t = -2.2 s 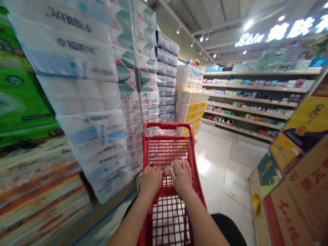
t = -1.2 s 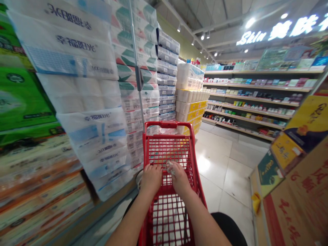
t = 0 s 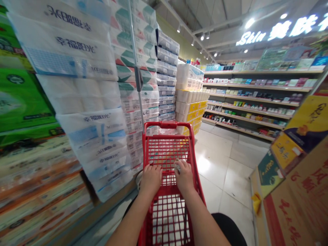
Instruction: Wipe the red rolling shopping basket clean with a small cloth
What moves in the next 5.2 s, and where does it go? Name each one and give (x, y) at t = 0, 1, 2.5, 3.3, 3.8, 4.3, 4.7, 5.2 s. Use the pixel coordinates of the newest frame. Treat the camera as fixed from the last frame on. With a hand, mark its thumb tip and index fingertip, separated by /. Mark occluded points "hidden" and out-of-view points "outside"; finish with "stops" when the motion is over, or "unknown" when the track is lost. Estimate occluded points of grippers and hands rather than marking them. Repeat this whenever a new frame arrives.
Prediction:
small white cloth: (177, 168) (178, 166) (160, 189) (166, 184) (169, 181) (178, 175) (172, 177) (157, 161)
left hand: (162, 169)/(161, 169) (162, 169)/(161, 168) (156, 178)/(160, 173) (158, 170)/(161, 167) (157, 171)/(161, 166) stops
right hand: (177, 170)/(173, 164) (178, 170)/(173, 163) (162, 190)/(156, 181) (169, 184)/(163, 176) (173, 183)/(166, 176) (177, 178)/(173, 170) (173, 178)/(167, 171) (163, 163)/(154, 155)

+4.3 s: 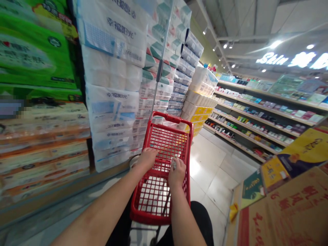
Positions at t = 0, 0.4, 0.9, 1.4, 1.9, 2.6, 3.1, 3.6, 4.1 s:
small white cloth: (174, 164) (168, 164) (158, 148) (161, 143) (165, 145) (171, 144) (172, 145) (163, 137) (164, 138)
left hand: (155, 156)/(159, 153) (155, 156)/(159, 154) (154, 156)/(156, 155) (155, 156)/(157, 155) (158, 157)/(159, 155) (157, 157)/(159, 153) (173, 147)/(175, 140) (164, 141)/(167, 138) (164, 144)/(167, 139)
right hand: (172, 166)/(170, 159) (169, 166)/(165, 158) (162, 151)/(156, 142) (166, 147)/(160, 141) (167, 149)/(162, 142) (172, 152)/(174, 140) (173, 150)/(176, 139) (172, 151)/(177, 140) (174, 152)/(172, 149)

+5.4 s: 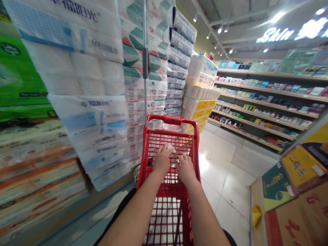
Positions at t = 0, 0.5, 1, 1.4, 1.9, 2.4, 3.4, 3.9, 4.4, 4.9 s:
small white cloth: (170, 148) (165, 148) (171, 151) (171, 154) (161, 154) (168, 160) (169, 163) (174, 170) (169, 165) (169, 166)
left hand: (166, 156)/(173, 149) (166, 156)/(172, 150) (167, 158)/(174, 151) (168, 159)/(174, 156) (162, 164)/(169, 160) (166, 165)/(169, 156) (168, 172)/(173, 168) (170, 176)/(175, 176) (169, 171)/(173, 170) (170, 170)/(175, 170)
right hand: (178, 162)/(176, 157) (179, 162)/(176, 158) (182, 165)/(177, 157) (182, 165)/(176, 158) (182, 166)/(176, 157) (182, 165)/(176, 157) (180, 166)/(176, 158) (180, 165)/(176, 158) (182, 175)/(176, 157) (185, 173)/(176, 157)

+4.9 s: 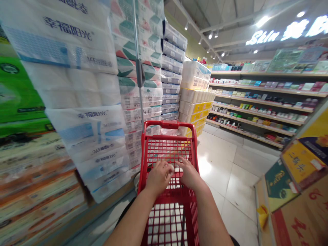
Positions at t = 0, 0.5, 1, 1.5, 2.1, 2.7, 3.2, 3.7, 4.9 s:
small white cloth: (168, 171) (170, 172) (170, 169) (170, 170) (170, 176) (171, 178) (159, 169) (171, 177) (162, 172)
left hand: (170, 175)/(174, 174) (172, 182)/(175, 174) (170, 181)/(176, 172) (170, 182)/(175, 175) (172, 182)/(176, 174) (168, 185)/(179, 177) (161, 183)/(171, 172) (165, 188)/(177, 180) (165, 185)/(169, 172)
right hand: (185, 177)/(175, 162) (185, 176)/(174, 163) (185, 175)/(173, 163) (186, 186)/(180, 175) (184, 201)/(177, 175) (186, 195)/(184, 176) (184, 195)/(182, 176) stops

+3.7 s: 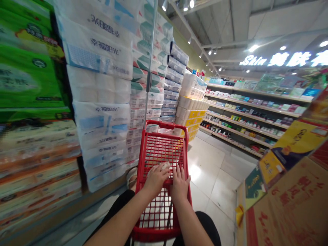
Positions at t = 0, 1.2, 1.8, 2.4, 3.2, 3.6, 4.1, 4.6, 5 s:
small white cloth: (165, 167) (158, 162) (159, 163) (164, 172) (155, 162) (155, 162) (163, 167) (156, 162) (161, 165)
left hand: (160, 174)/(170, 169) (159, 172)/(164, 162) (159, 170)/(162, 163) (162, 173)/(169, 170) (157, 172)/(164, 167) (157, 172)/(164, 166) (160, 174)/(167, 171) (157, 172)/(164, 167) (158, 174)/(166, 169)

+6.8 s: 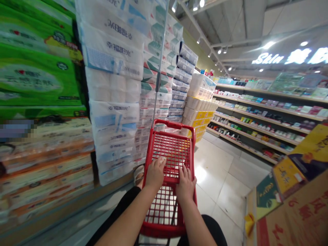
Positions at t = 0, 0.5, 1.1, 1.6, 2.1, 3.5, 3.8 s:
small white cloth: (162, 161) (168, 165) (162, 161) (170, 165) (164, 163) (168, 166) (164, 162)
left hand: (162, 170)/(169, 162) (165, 171)/(172, 167) (163, 170)/(170, 162) (166, 173)/(174, 168) (163, 171)/(171, 165) (163, 172)/(171, 168) (162, 171)/(169, 168)

